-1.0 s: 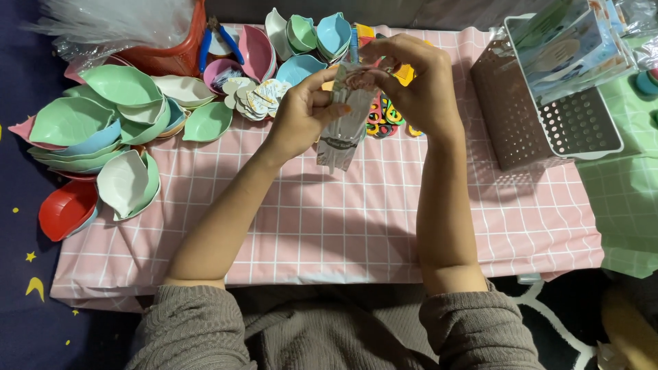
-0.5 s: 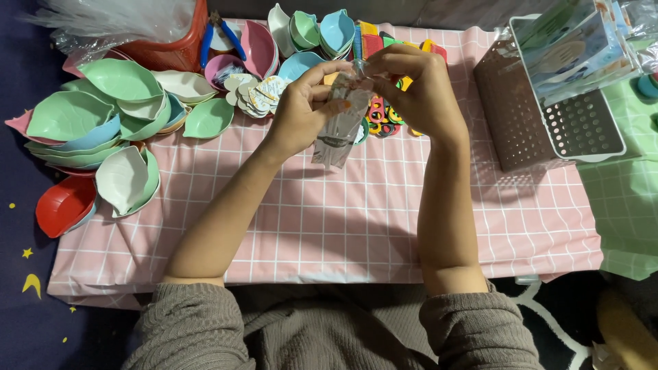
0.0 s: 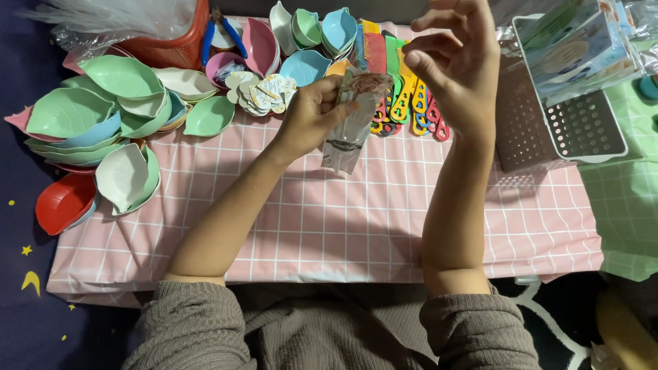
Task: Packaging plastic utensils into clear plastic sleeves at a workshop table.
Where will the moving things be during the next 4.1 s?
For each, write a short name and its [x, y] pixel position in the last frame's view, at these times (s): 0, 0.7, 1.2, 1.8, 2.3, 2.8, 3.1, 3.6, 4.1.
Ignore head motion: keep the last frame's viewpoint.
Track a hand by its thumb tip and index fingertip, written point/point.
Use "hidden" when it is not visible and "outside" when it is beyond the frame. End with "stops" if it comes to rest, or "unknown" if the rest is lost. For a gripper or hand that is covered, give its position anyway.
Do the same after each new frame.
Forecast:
clear plastic sleeve with white utensils and floral card: [354, 119] [370, 85] [369, 87] [368, 82] [371, 85] [368, 82] [369, 83] [361, 86] [356, 92]
left hand: [357, 107]/[358, 93] [356, 160]/[340, 130] [354, 158]/[346, 138] [349, 151]/[343, 133] [353, 155]/[342, 145] [348, 151]/[341, 139] [348, 151]/[340, 145] [342, 147]/[334, 139] [336, 144]/[330, 135]
right hand: [403, 54]/[449, 23] [393, 61]/[411, 61] [388, 61]/[405, 62] [392, 58]/[396, 47] [393, 58]/[400, 53] [392, 53]/[398, 46] [394, 52]/[400, 46] [400, 37]/[393, 52] [401, 30]/[399, 56]

